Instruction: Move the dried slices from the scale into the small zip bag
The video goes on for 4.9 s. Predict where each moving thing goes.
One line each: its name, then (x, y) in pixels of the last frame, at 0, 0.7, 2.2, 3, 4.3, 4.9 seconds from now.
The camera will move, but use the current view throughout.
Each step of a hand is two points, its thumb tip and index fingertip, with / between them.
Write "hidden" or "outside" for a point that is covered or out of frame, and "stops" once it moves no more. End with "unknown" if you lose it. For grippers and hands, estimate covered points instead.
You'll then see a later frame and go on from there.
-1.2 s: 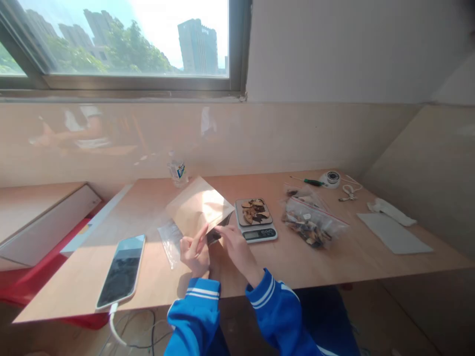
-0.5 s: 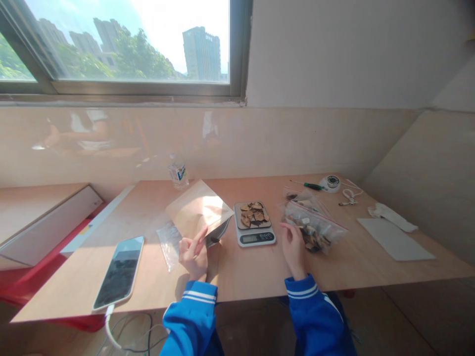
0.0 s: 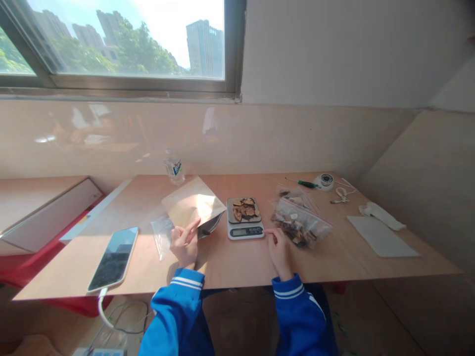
brown kraft paper pouch: (194, 206) (196, 203) (189, 197) stops
small clear zip bag: (163, 236) (163, 236) (168, 245) (233, 277) (229, 226) (228, 225)
left hand: (194, 227)/(196, 220) (191, 206)/(195, 200) (190, 231)/(185, 229) (232, 256)/(233, 265) (222, 221)/(226, 235) (222, 220)/(228, 231)
right hand: (271, 233)/(264, 234) (193, 228)/(192, 223) (270, 253)/(268, 244) (233, 263)/(232, 263) (250, 208)/(249, 207) (229, 202)/(227, 208)

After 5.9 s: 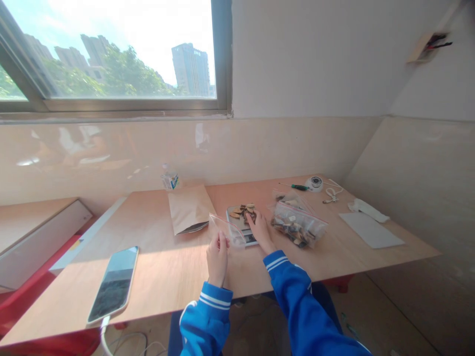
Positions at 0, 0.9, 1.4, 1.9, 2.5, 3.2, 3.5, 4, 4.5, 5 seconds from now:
bunch of dried brown slices: (243, 213) (234, 219) (243, 212) (235, 213) (241, 213) (237, 210) (226, 225) (224, 243) (224, 245) (226, 247)
left hand: (222, 233)/(228, 245) (221, 234)/(227, 247) (215, 240)/(220, 254) (217, 243)/(222, 253) stops
right hand: (248, 215)/(252, 213) (225, 221)/(229, 221) (256, 216)/(254, 215) (242, 216)/(240, 211) (240, 214)/(240, 208) (241, 205)/(241, 212) (231, 221)/(231, 228) (229, 204)/(228, 212) (239, 212)/(236, 213) (234, 217)/(232, 221)

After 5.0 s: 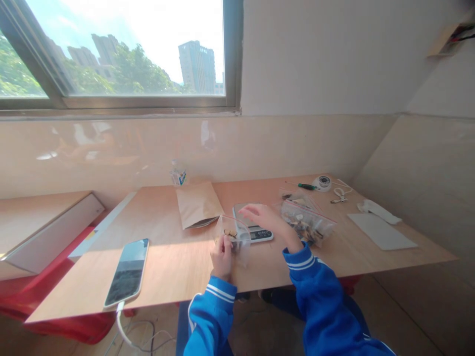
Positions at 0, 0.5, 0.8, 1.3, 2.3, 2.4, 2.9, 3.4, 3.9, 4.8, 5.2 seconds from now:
small clear zip bag: (233, 236) (232, 240) (250, 237) (249, 246) (253, 247) (254, 248) (254, 250) (255, 251) (254, 252) (256, 250) (261, 254)
bunch of dried brown slices: (233, 242) (236, 247) (251, 243) (248, 252) (253, 254) (253, 253) (253, 255) (254, 255) (254, 255) (257, 254) (261, 257)
right hand: (242, 212)/(240, 217) (244, 235)/(240, 234) (268, 225)/(262, 226) (270, 233)/(263, 232) (277, 232)/(271, 232) (274, 232)/(270, 232) (272, 234)/(269, 234) (269, 235)/(266, 234) (265, 238)/(263, 236) (258, 234)/(255, 239) (257, 242)/(257, 242)

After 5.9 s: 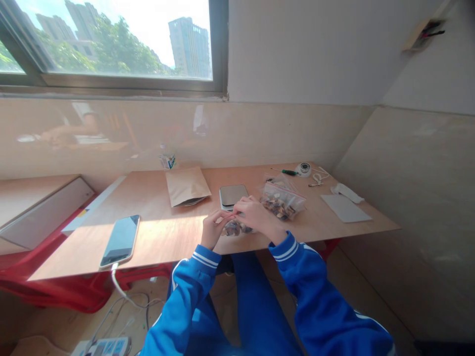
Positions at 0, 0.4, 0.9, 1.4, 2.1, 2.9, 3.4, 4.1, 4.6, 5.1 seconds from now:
left hand: (233, 217)/(232, 219) (228, 215)/(230, 216) (228, 215)/(228, 215) (231, 215)/(231, 216) (232, 218)/(233, 218) (230, 216)/(229, 218) (232, 216)/(232, 220) (229, 215)/(229, 217) (223, 215)/(223, 215) (223, 214)/(222, 215)
right hand: (233, 215)/(235, 217) (237, 212)/(238, 216) (239, 212)/(240, 216) (237, 213)/(238, 215) (234, 215)/(237, 218) (238, 218)/(239, 220) (236, 217)/(237, 220) (241, 214)/(241, 217) (250, 214)/(249, 214) (249, 212)/(248, 214)

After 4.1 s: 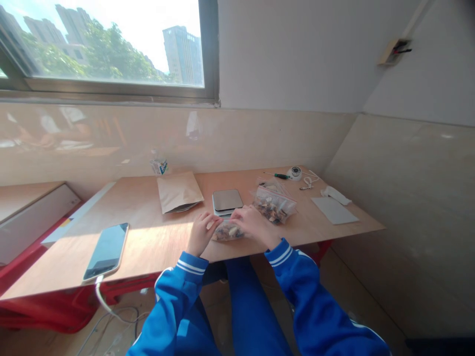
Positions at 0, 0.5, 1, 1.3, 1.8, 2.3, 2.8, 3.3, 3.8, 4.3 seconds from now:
small clear zip bag: (229, 229) (226, 228) (228, 228) (227, 228) (226, 228) (227, 230) (228, 232) (226, 232) (224, 235) (216, 230)
bunch of dried brown slices: (229, 232) (227, 232) (227, 231) (227, 232) (226, 231) (227, 232) (228, 234) (226, 234) (224, 238) (216, 233)
left hand: (221, 220)/(221, 223) (215, 221)/(216, 221) (215, 220)/(215, 221) (216, 220)/(217, 220) (218, 221)/(217, 221) (220, 222)/(221, 222) (223, 225)/(224, 226) (219, 224)/(221, 223) (219, 224)/(218, 226) (207, 218)/(206, 222)
right hand: (233, 220)/(234, 222) (242, 220)/(241, 219) (242, 217)/(241, 219) (237, 220)/(237, 219) (235, 218)/(235, 218) (233, 221)/(232, 221) (229, 223)/(229, 224) (224, 221)/(224, 223) (222, 219)/(222, 222) (220, 216)/(218, 218)

